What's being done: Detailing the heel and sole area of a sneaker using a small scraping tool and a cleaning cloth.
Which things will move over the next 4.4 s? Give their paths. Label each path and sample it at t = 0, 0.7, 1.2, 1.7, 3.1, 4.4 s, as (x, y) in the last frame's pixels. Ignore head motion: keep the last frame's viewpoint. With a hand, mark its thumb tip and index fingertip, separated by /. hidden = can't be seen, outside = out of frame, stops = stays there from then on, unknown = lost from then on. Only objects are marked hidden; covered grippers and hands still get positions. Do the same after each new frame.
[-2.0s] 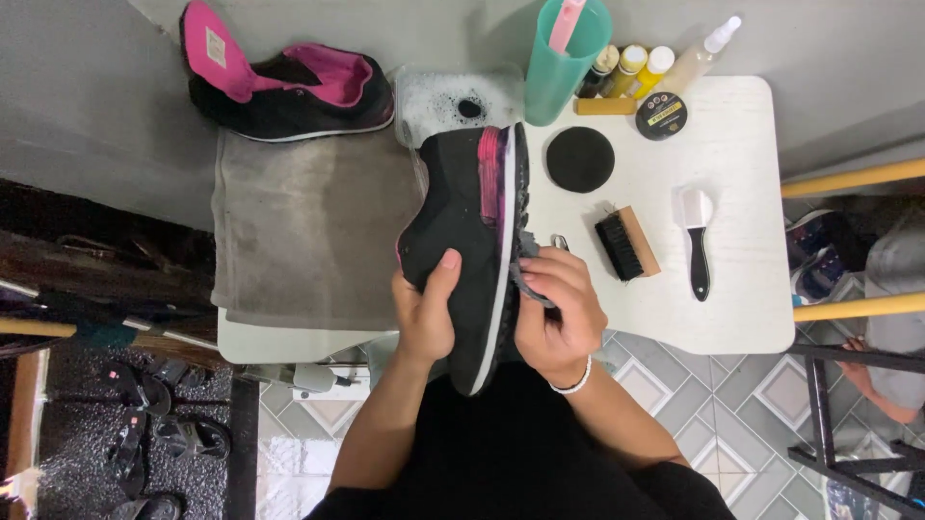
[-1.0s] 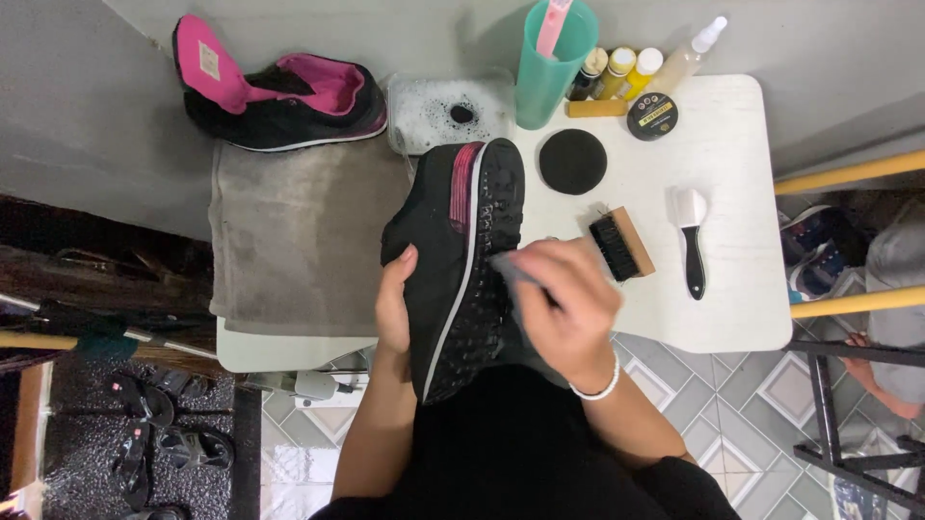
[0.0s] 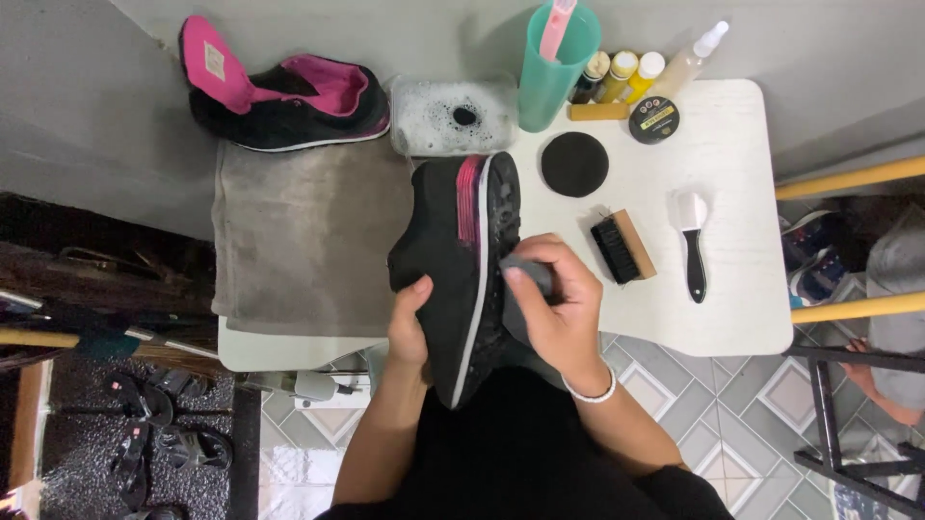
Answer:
black and pink sneaker: (460, 272) (458, 350) (476, 354) (458, 350) (461, 347) (469, 344)
grey cleaning cloth: (523, 296) (528, 302) (552, 318) (516, 306) (517, 285) (522, 289)
left hand: (432, 278)/(454, 244) (444, 331)/(423, 309) (469, 303)/(457, 311) (456, 292)/(456, 308) (456, 292)/(461, 305) (469, 292)/(472, 310)
right hand: (511, 262)/(508, 261) (484, 319)/(477, 286) (574, 287)/(567, 291) (502, 292)/(488, 294) (500, 301)/(483, 305) (514, 300)/(503, 301)

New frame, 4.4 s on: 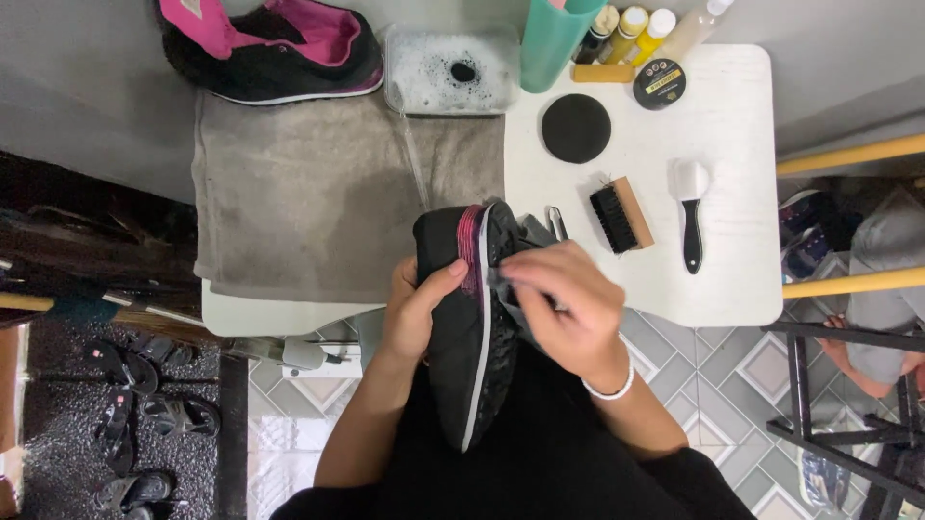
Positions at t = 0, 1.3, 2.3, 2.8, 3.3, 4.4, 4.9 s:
grey cleaning cloth: (523, 260) (535, 261) (664, 366) (649, 307) (655, 400) (582, 320) (661, 272)
small metal thread snips: (556, 225) (556, 225) (556, 225) (556, 225) (556, 225) (566, 230) (695, 138)
left hand: (466, 264)/(469, 283) (443, 279)/(453, 260) (439, 271)/(456, 268) (422, 274)/(426, 260) (407, 279)/(419, 244) (405, 288)/(415, 267) (424, 290)/(432, 270)
right hand: (514, 272)/(503, 273) (506, 301)/(497, 298) (771, 430)/(881, 392) (764, 297)/(752, 294) (757, 68)/(759, 45) (564, 249)/(581, 236) (685, 158)/(703, 179)

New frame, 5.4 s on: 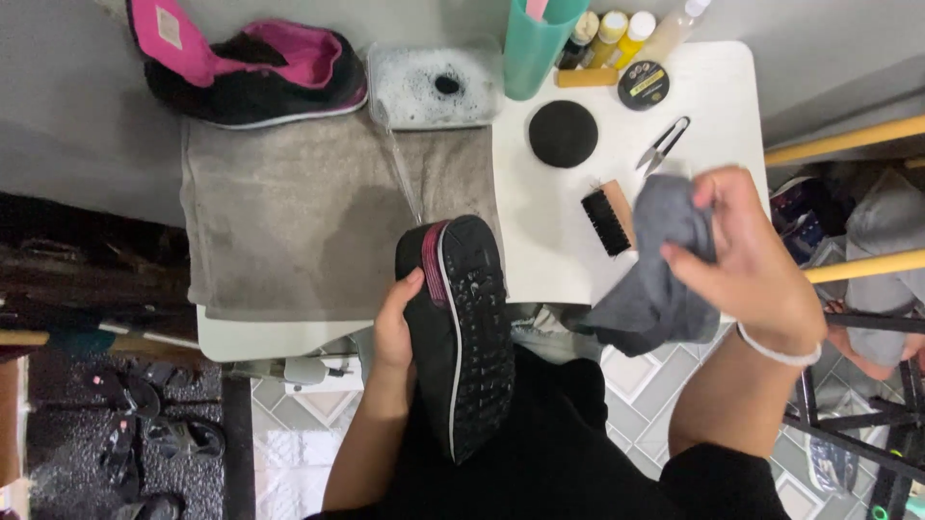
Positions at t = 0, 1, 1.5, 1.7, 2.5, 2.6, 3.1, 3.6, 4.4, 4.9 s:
black and pink sneaker: (457, 329) (458, 338) (461, 341) (466, 340) (465, 338) (473, 339) (475, 342) (496, 349) (464, 337) (478, 344)
grey cleaning cloth: (661, 269) (515, 312) (519, 316) (538, 306) (511, 325) (521, 315) (518, 331) (551, 266) (533, 418) (530, 335)
left hand: (419, 277)/(430, 265) (445, 293)/(456, 255) (456, 294)/(470, 284) (452, 295)/(468, 278) (460, 290)/(464, 312) (476, 287)/(478, 310) (481, 277)/(468, 322) (510, 286)/(505, 324) (452, 288)/(440, 323) (479, 293)/(485, 315)
right hand: (673, 245)/(699, 212) (528, 294)/(521, 273) (516, 286)/(524, 270) (535, 264)/(545, 273) (491, 335)/(519, 336) (503, 323)/(527, 323) (505, 330)/(522, 353) (541, 260)/(553, 269) (503, 441)/(530, 444) (515, 321)/(525, 347)

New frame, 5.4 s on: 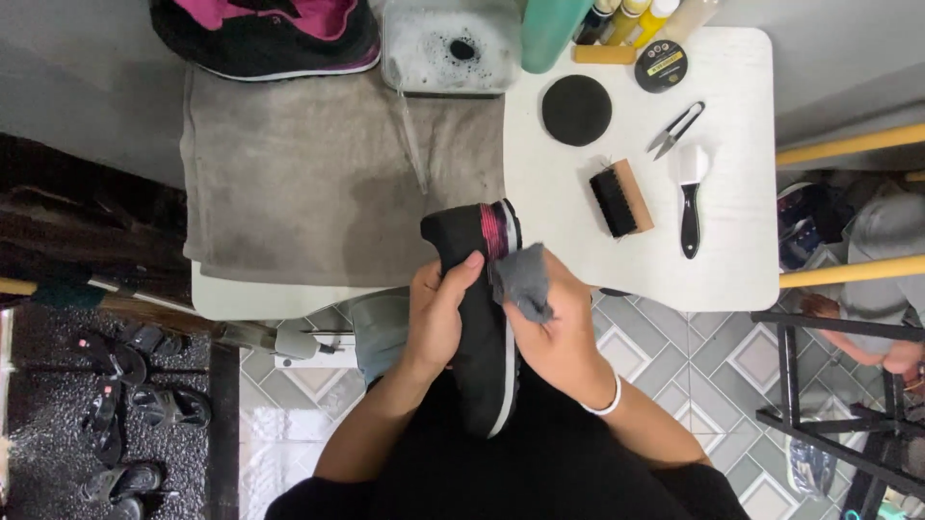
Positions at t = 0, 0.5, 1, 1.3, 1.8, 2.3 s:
grey cleaning cloth: (523, 282) (540, 326) (546, 271) (546, 351) (631, 282) (565, 313)
left hand: (478, 251)/(478, 287) (480, 263)/(483, 295) (501, 251)/(501, 290) (478, 267)/(482, 296) (439, 267)/(470, 265) (444, 273)/(461, 286)
right hand: (510, 279)/(513, 311) (524, 325)/(543, 359) (516, 268)/(536, 306) (516, 365)/(551, 398) (625, 269)/(592, 286) (554, 313)/(557, 332)

